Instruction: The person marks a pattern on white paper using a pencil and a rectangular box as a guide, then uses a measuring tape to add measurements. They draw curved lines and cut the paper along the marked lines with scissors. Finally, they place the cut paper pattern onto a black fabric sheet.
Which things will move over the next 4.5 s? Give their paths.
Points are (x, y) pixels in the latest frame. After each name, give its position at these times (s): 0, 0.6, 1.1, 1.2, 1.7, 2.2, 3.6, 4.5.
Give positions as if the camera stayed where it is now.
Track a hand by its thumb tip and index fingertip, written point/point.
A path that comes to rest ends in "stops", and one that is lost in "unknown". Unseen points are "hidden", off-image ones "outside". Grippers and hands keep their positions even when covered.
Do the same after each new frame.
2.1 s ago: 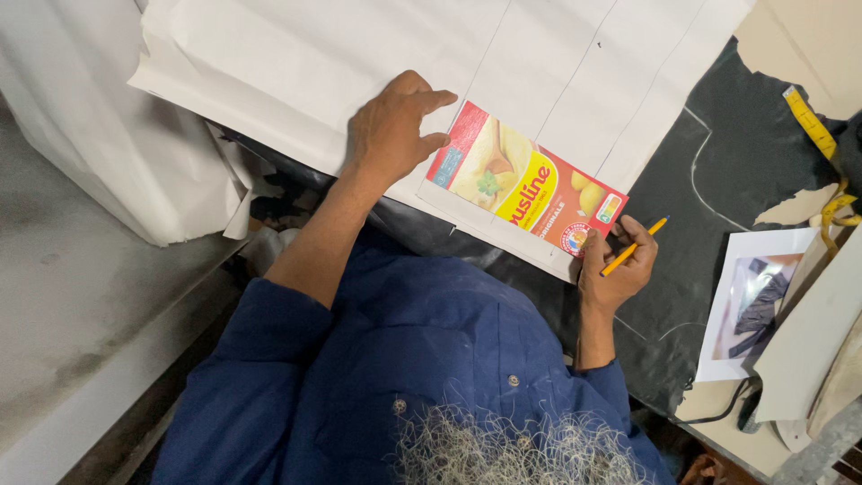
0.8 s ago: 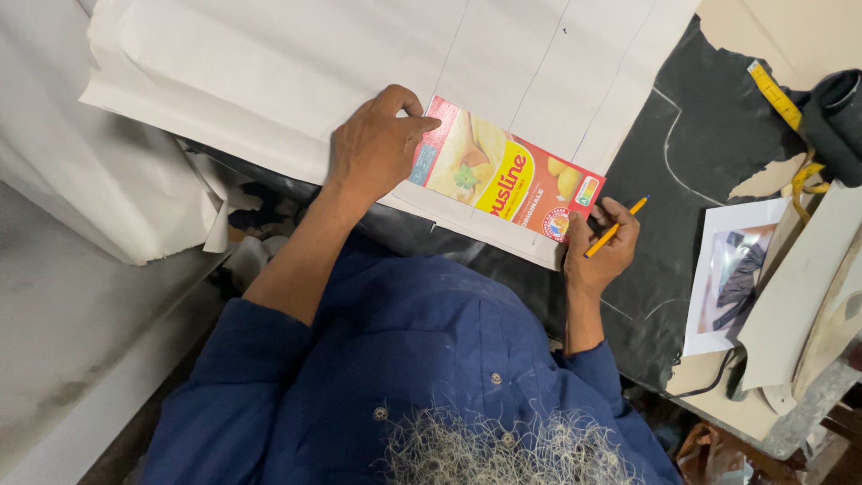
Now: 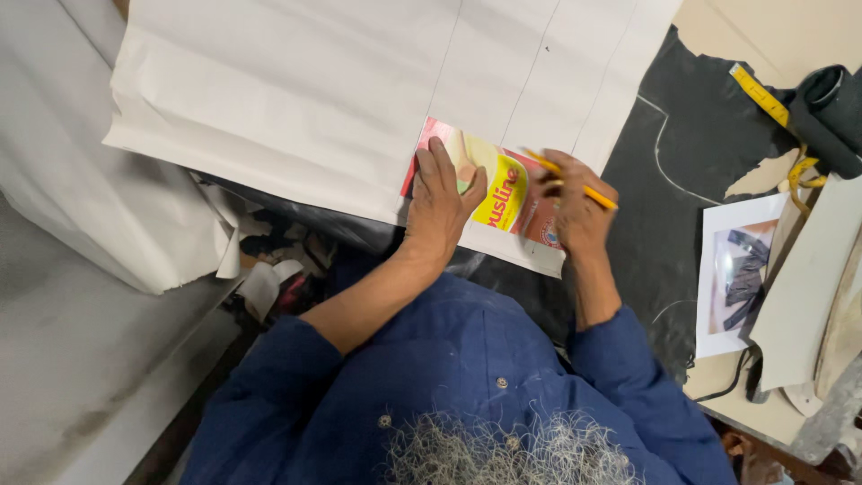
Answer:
red and yellow Mousline cardboard box panel: (498, 189) (495, 196) (494, 181) (516, 167) (563, 169) (524, 167) (535, 149) (541, 151)
yellow pen: (571, 181) (502, 137) (581, 175) (599, 183) (615, 234) (563, 225) (582, 160) (561, 213)
left hand: (454, 189)/(472, 164) (452, 193)/(486, 171) (405, 143)/(409, 96) (402, 136)/(412, 88) (467, 96)/(479, 50) (512, 145)/(517, 90) (496, 133)/(503, 86) (519, 128)/(537, 76)
right hand: (573, 161)/(552, 152) (487, 128)/(482, 136) (536, 217)/(565, 175) (569, 193)/(581, 181) (598, 215)/(604, 214) (538, 216)/(551, 207) (561, 162)/(576, 140) (532, 240)/(543, 195)

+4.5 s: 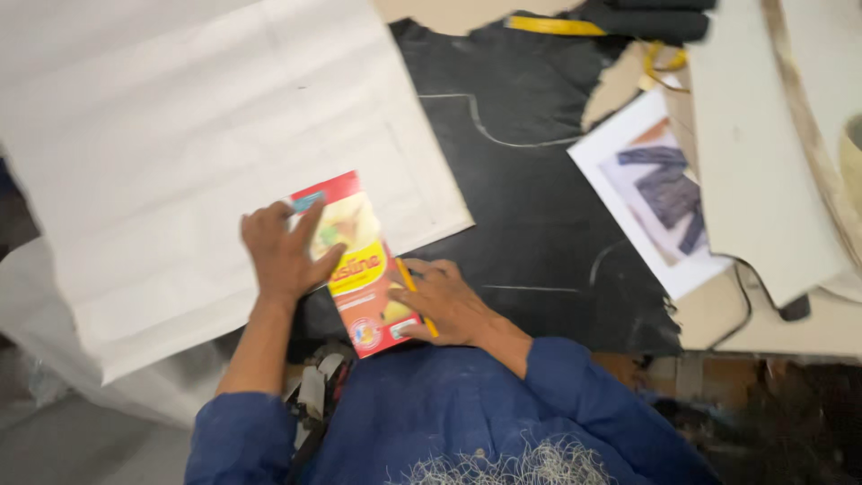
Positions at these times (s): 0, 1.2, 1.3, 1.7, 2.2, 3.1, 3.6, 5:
red and yellow Mousline cardboard box panel: (354, 264) (336, 280) (339, 281) (342, 291) (354, 295) (504, 232) stops
yellow pen: (416, 296) (376, 203) (389, 227) (424, 301) (434, 290) (418, 278) (381, 291) (427, 215)
large white pattern paper sheet: (215, 148) (215, 148) (215, 148) (215, 148) (215, 148) (196, 218) (238, 259) (238, 259)
left hand: (339, 246)/(317, 204) (364, 271)/(336, 189) (365, 272)/(336, 189) (340, 255)/(323, 192) (338, 286)/(299, 209) (340, 267)/(305, 220) stops
right hand: (401, 337)/(386, 294) (358, 197)/(362, 191) (371, 221)/(374, 216) (395, 314)/(407, 286) (398, 307)/(419, 290) (400, 272)/(400, 261) (364, 288)/(365, 276) (405, 212)/(409, 204)

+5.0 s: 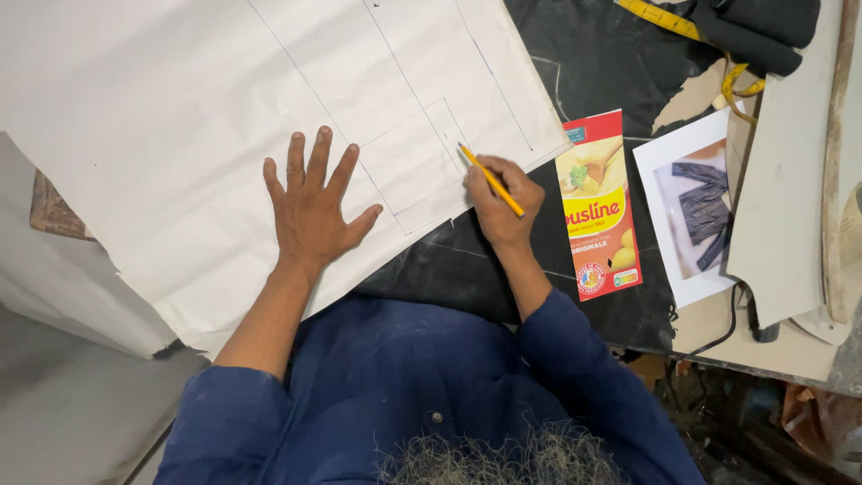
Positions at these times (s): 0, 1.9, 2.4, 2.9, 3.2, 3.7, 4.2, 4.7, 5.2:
yellow pen: (492, 181) hidden hidden (845, 129) (449, 276) (441, 291) (460, 256) (452, 256) (454, 274)
yellow and white measuring tape: (695, 31) (695, 31) (675, 83) (728, 316) (605, 288) (609, 245) (610, 225) (610, 224) (603, 222)
left hand: (376, 213)/(354, 154) (350, 260)/(333, 225) (311, 311)/(296, 283) (405, 245)/(396, 197) (434, 343)/(430, 260) (415, 269)/(407, 271) (403, 238)/(402, 214) (415, 237)/(403, 203) (408, 234)/(398, 199)

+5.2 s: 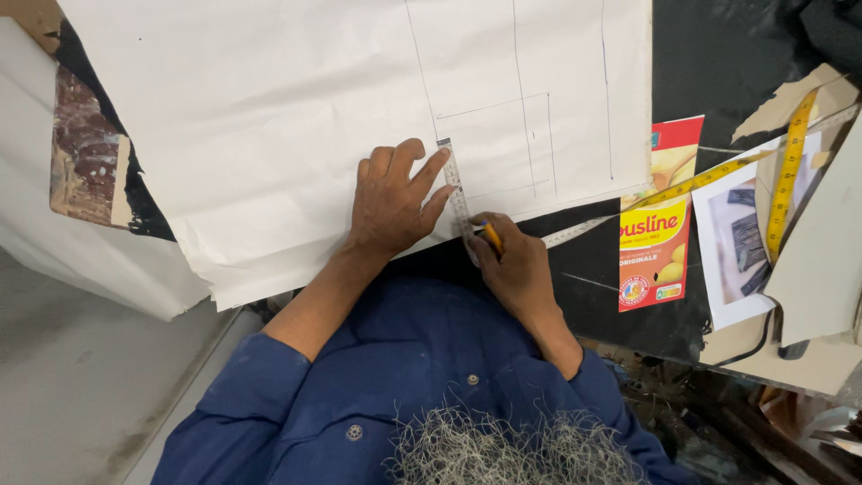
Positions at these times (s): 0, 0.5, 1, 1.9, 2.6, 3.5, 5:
yellow pen: (492, 237) (494, 229) (493, 231) (490, 232) (545, 195) (476, 117) (605, 225)
yellow and white measuring tape: (673, 191) (670, 196) (669, 198) (662, 195) (656, 191) (657, 176) (724, 233)
left hand: (448, 191)/(443, 152) (437, 185)/(444, 142) (459, 200)/(444, 145) (451, 197)/(440, 147) (447, 203)/(434, 145) (444, 200)/(431, 144) (492, 180)/(532, 155)
right hand: (472, 236)/(475, 218) (467, 229)/(466, 218) (466, 231)/(465, 220) (462, 233)/(463, 219) (554, 171)/(520, 181) (451, 118)/(446, 129) (587, 211)/(595, 209)

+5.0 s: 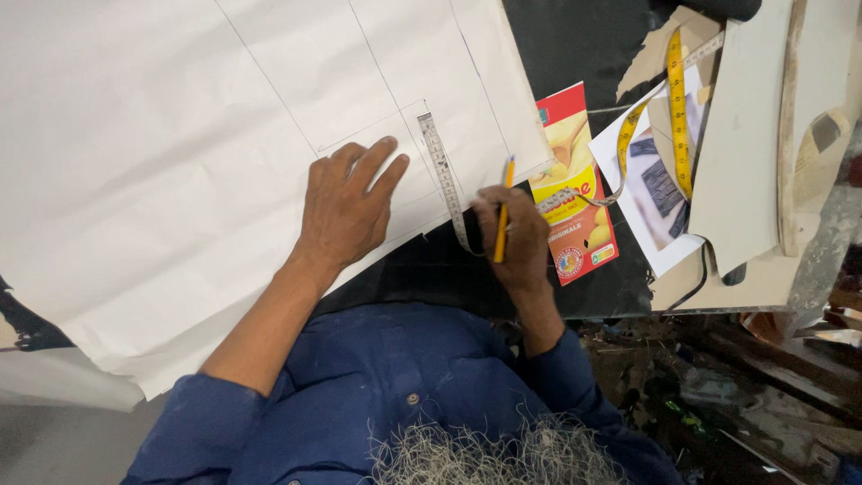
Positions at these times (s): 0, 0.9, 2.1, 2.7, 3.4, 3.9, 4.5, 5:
red and yellow Mousline cardboard box panel: (568, 186) hidden (418, 130) (421, 126) (418, 128) (417, 124) (415, 122) (402, 125)
yellow pen: (504, 210) hidden (528, 96) (533, 98) (448, 173) (416, 193) (504, 146) (496, 83)
yellow and white measuring tape: (613, 195) (616, 178) (609, 167) (609, 167) (609, 167) (609, 167) (609, 167) (604, 140)
left hand: (378, 192)/(406, 160) (476, 277)/(459, 278) (359, 217)/(347, 161) (357, 210)/(347, 155) (359, 211)/(347, 158) (360, 212)/(349, 157) (357, 209)/(348, 157) (364, 255)/(360, 227)

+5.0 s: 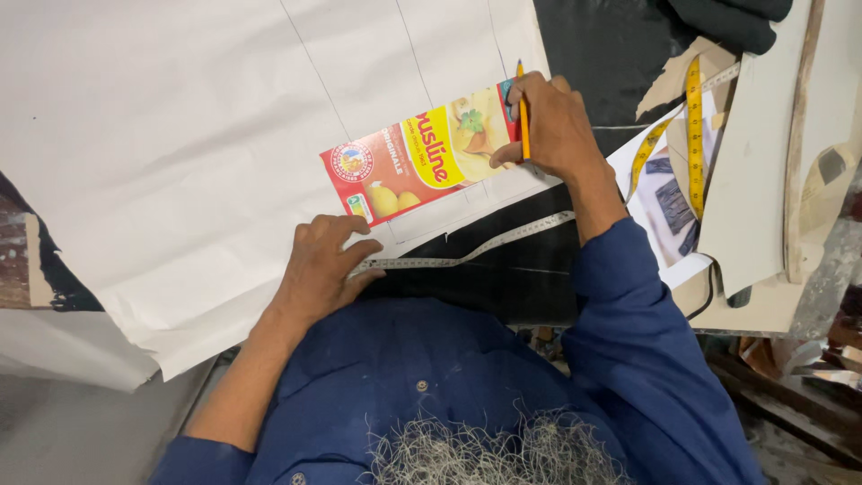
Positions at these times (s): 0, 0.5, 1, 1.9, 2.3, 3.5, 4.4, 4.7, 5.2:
red and yellow Mousline cardboard box panel: (426, 151) (452, 110) (597, 58) stops
yellow pen: (523, 112) (569, 96) (504, 246) (522, 214) (516, 207) (517, 201) (518, 91) (514, 95) (553, 111)
yellow and white measuring tape: (630, 182) (578, 217) (639, 208) (647, 206) (650, 214) (651, 208) (653, 211) stops
left hand: (377, 276)/(376, 249) (368, 263)/(367, 254) (467, 223)/(463, 210) (448, 183)/(482, 163) (451, 186)/(482, 147) (449, 184)/(477, 141) (454, 185)/(481, 142) (454, 185)/(481, 141) (453, 191)/(478, 149)
right hand: (494, 170)/(516, 100) (526, 112)/(560, 88) (479, 238)/(484, 211) (499, 202)/(513, 198) (503, 195)/(510, 191) (500, 190)/(509, 188) (487, 83)/(485, 98) (483, 83)/(481, 98) (523, 77)/(519, 74)

